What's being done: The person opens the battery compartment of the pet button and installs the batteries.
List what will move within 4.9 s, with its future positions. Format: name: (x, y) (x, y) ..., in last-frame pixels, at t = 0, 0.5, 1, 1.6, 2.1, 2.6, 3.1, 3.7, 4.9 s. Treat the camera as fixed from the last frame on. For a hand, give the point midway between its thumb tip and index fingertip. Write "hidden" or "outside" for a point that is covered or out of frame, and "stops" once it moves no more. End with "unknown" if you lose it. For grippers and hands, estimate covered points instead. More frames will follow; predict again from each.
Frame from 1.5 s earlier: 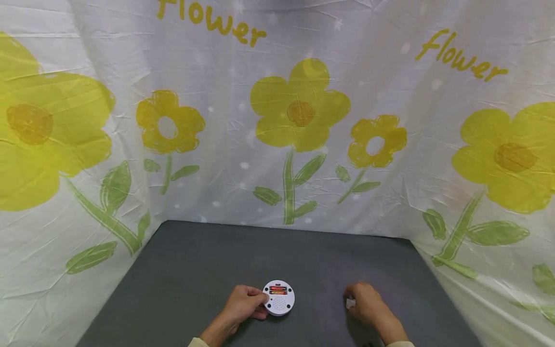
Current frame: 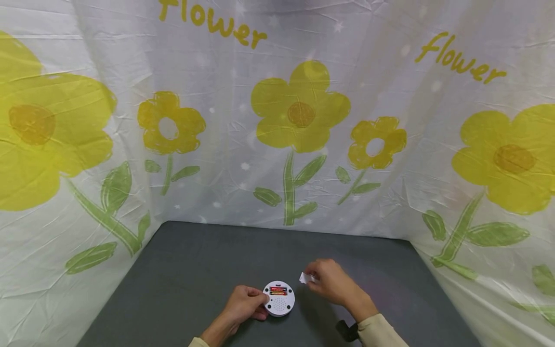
small white battery cover: (306, 279) (291, 278) (281, 281) (277, 286) stops
right hand: (302, 278) (287, 277) (276, 281) (270, 286) (270, 286) (270, 284) (278, 282) (279, 286) (288, 300)

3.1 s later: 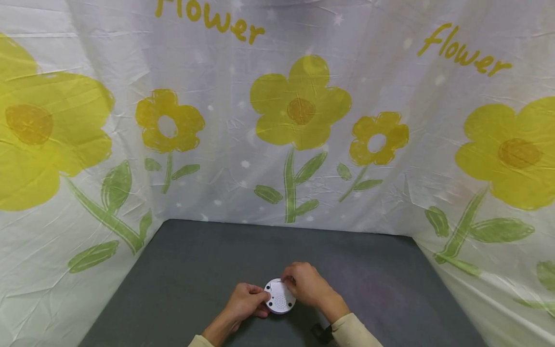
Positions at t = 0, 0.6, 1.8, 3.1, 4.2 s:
round pink and white pet button: (279, 296) (279, 296) (280, 296) (281, 266) (280, 291)
left hand: (266, 296) (265, 295) (265, 294) (266, 262) (268, 286)
right hand: (279, 280) (280, 284) (289, 297) (287, 264) (283, 286)

